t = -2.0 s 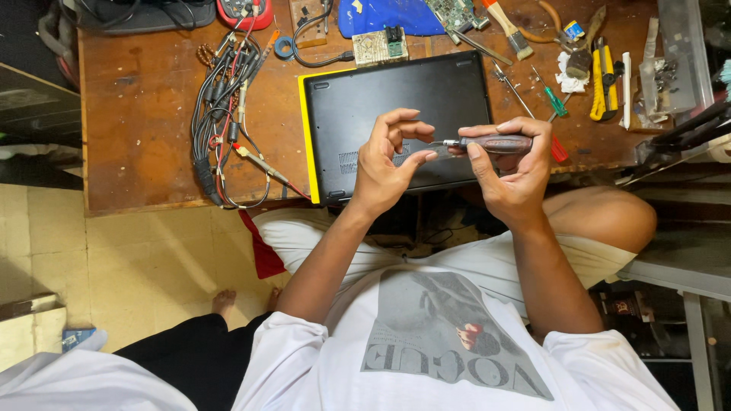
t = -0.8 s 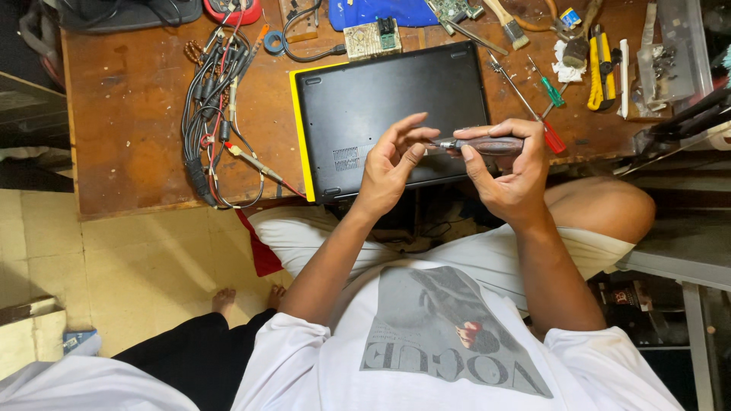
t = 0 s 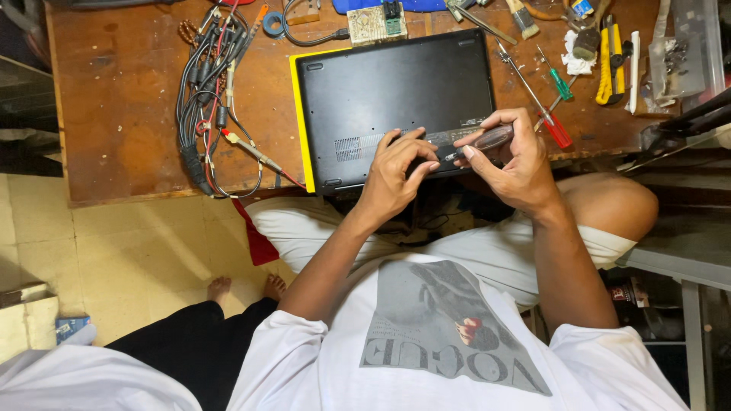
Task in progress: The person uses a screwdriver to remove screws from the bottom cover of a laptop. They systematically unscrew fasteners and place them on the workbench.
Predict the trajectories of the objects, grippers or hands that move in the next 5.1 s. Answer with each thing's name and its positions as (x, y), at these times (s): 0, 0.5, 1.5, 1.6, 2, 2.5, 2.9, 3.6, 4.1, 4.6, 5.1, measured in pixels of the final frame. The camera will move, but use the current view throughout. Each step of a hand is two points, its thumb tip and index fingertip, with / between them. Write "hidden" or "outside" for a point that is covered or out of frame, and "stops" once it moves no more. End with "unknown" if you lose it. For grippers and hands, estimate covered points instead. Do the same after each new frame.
dark grey precision screwdriver: (481, 143) (543, 75) (482, 98) (481, 97) (501, 102) (516, 97) (528, 108) (526, 103) (499, 76) stops
long red-handled screwdriver: (533, 96) (525, 79) (488, 101) (488, 101) (499, 99) (499, 97) (503, 96) (490, 98) stops
left hand: (439, 166)/(434, 163) (282, 103)/(277, 105) (426, 109)/(427, 96) (432, 104)/(435, 91) (449, 93)/(440, 100) (443, 91)/(440, 94) (446, 108)/(446, 102) (411, 96)/(415, 93) (438, 99)/(441, 91) (437, 89)/(437, 98) (431, 80)/(432, 80)
right hand: (467, 149)/(487, 126) (528, 77)/(533, 74) (469, 101)/(467, 93) (468, 100)/(467, 90) (478, 97)/(480, 88) (501, 91)/(492, 89) (534, 115)/(531, 93) (531, 98)/(533, 94) (503, 72)/(503, 65) (503, 64)/(499, 62) (499, 72)/(506, 63)

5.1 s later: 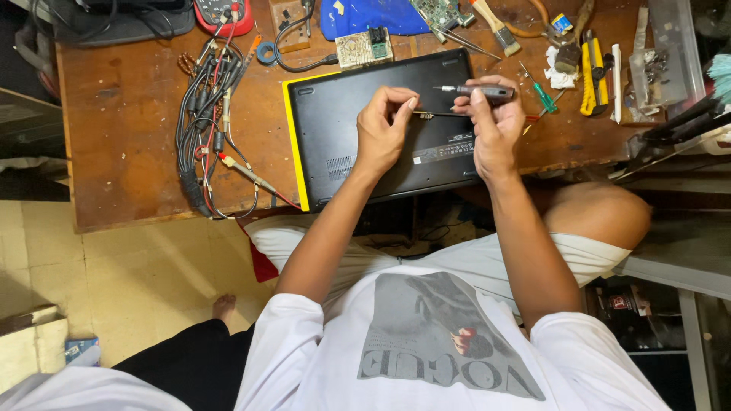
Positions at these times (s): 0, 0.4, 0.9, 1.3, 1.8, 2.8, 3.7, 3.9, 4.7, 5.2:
dark grey precision screwdriver: (476, 91) (469, 126) (457, 137) (460, 164) (449, 171) (451, 176) (436, 181) (437, 179) (440, 171) (448, 179)
left hand: (412, 100)/(413, 101) (416, 120)/(408, 113) (413, 126)/(407, 122) (386, 130)/(379, 118) (400, 144)/(400, 136) (435, 203)/(418, 151) (437, 184)/(439, 177) (448, 195)/(440, 172) (416, 153)/(430, 141) (424, 121)/(420, 112)
right hand: (475, 91)/(482, 83) (466, 131)/(477, 117) (452, 143)/(465, 130) (446, 170)/(457, 150) (439, 180)/(442, 163) (441, 182)/(447, 166) (432, 188)/(430, 176) (426, 176)/(464, 179) (421, 174)/(459, 165) (415, 180)/(470, 185)

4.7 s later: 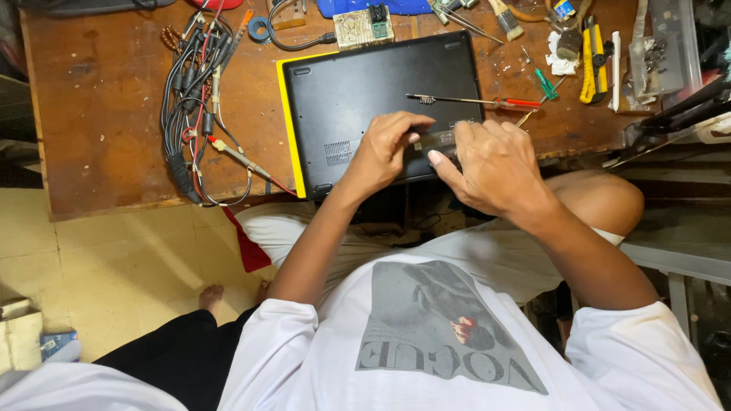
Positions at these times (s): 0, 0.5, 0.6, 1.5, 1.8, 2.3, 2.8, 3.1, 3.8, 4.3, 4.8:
dark grey precision screwdriver: (445, 154) (452, 163) (453, 165) hidden hidden hidden (451, 162) hidden hidden hidden (489, 130)
long red-handled screwdriver: (474, 100) (475, 100) (475, 100) (480, 88) (470, 66) (476, 75) stops
left hand: (419, 136)/(434, 123) (426, 104)/(423, 93) (426, 102)/(423, 95) (428, 95)/(422, 99) (425, 85)/(422, 84) (427, 77)/(416, 80) (417, 88)/(421, 112) (420, 108)/(425, 123) (418, 112)/(419, 116) (415, 113)/(417, 115) (431, 113)/(436, 121)
right hand: (427, 157)/(464, 148) (419, 164)/(475, 169) (423, 166)/(472, 168) (425, 155)/(464, 162) (438, 155)/(469, 169) (428, 153)/(450, 155) (425, 161)/(468, 165) (431, 152)/(469, 166) (430, 153)/(466, 152) (431, 159)/(465, 163) (469, 131)/(487, 127)

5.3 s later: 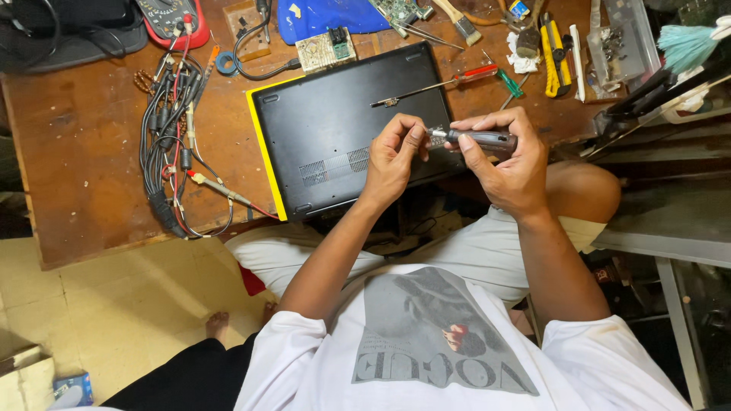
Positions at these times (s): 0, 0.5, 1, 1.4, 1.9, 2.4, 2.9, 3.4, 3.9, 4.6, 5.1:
dark grey precision screwdriver: (471, 138) (494, 147) (509, 147) (491, 155) (482, 154) (481, 157) (480, 156) (476, 156) (469, 160) (478, 157) (474, 152)
left hand: (419, 126)/(426, 135) (441, 131)/(448, 145) (453, 142)/(463, 134) (445, 158)/(447, 125) (448, 162)/(452, 129) (472, 169)/(479, 129) (475, 172)/(468, 155) (470, 189)/(466, 144) (463, 177)/(462, 150) stops
right hand: (455, 136)/(477, 132) (478, 144)/(499, 138) (491, 147)/(516, 134) (474, 158)/(491, 144) (458, 155)/(497, 148) (466, 158)/(499, 157) (459, 158)/(499, 158) (465, 148)/(478, 141) (461, 151)/(490, 146) (455, 158)/(498, 162) (462, 150)/(477, 132)

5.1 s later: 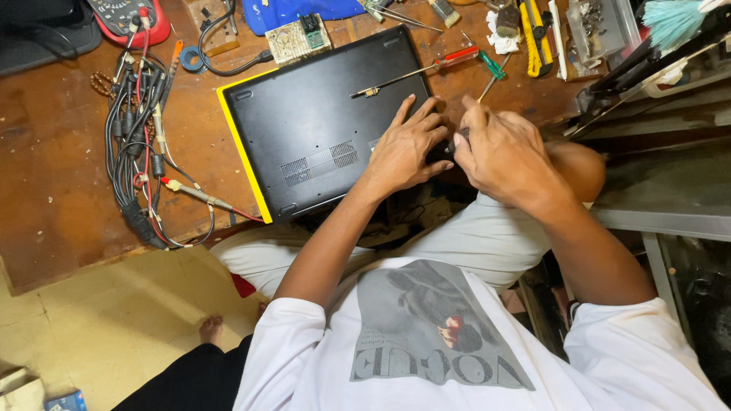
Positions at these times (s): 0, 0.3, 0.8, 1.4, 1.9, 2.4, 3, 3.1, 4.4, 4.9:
dark grey precision screwdriver: (459, 140) (454, 141) (464, 148) (464, 144) (467, 135) (454, 87) (404, 79) (404, 78) (380, 82) (365, 98)
left hand: (451, 167)/(445, 139) (450, 167)/(443, 141) (449, 168)/(443, 141) (449, 167)/(445, 138) (441, 164)/(438, 130) (292, 117)/(291, 112) (374, 92)/(368, 94) (374, 92)/(368, 95) (334, 97)/(339, 93) (323, 99)/(338, 104)
right hand: (447, 139)/(460, 119) (445, 136)/(468, 130) (449, 147)/(486, 149) (450, 143)/(486, 147) (444, 133)/(486, 128) (453, 73)/(465, 72) (385, 85)/(387, 79) (385, 85)/(387, 80) (390, 88)/(390, 64) (370, 107)/(372, 85)

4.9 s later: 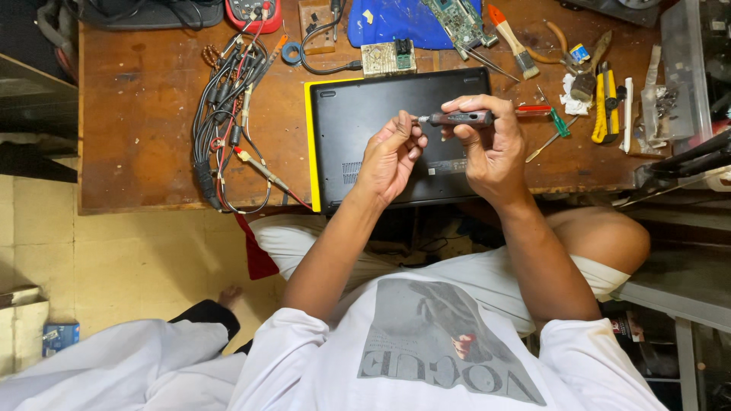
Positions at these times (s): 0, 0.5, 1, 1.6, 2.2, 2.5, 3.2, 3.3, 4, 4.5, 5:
dark grey precision screwdriver: (457, 119) (446, 123) (431, 132) (423, 134) (428, 135) (424, 133) (424, 133) (424, 133) (491, 121) (475, 117) (474, 114)
left hand: (404, 113)/(415, 120) (385, 118)/(384, 108) (393, 133)/(403, 122) (419, 145)/(426, 131) (430, 153)/(433, 125) (421, 140)/(426, 140) (436, 148)/(434, 150) (424, 141)/(423, 148) (422, 120)/(425, 109) (447, 122)/(445, 115) (446, 118)/(445, 119)
right hand: (460, 127)/(465, 110) (443, 127)/(450, 114) (420, 138)/(419, 121) (412, 145)/(431, 124) (423, 142)/(429, 129) (414, 143)/(414, 126) (433, 133)/(451, 138) (411, 134)/(423, 121) (477, 110)/(486, 111) (456, 117)/(457, 110) (455, 113)/(458, 111)

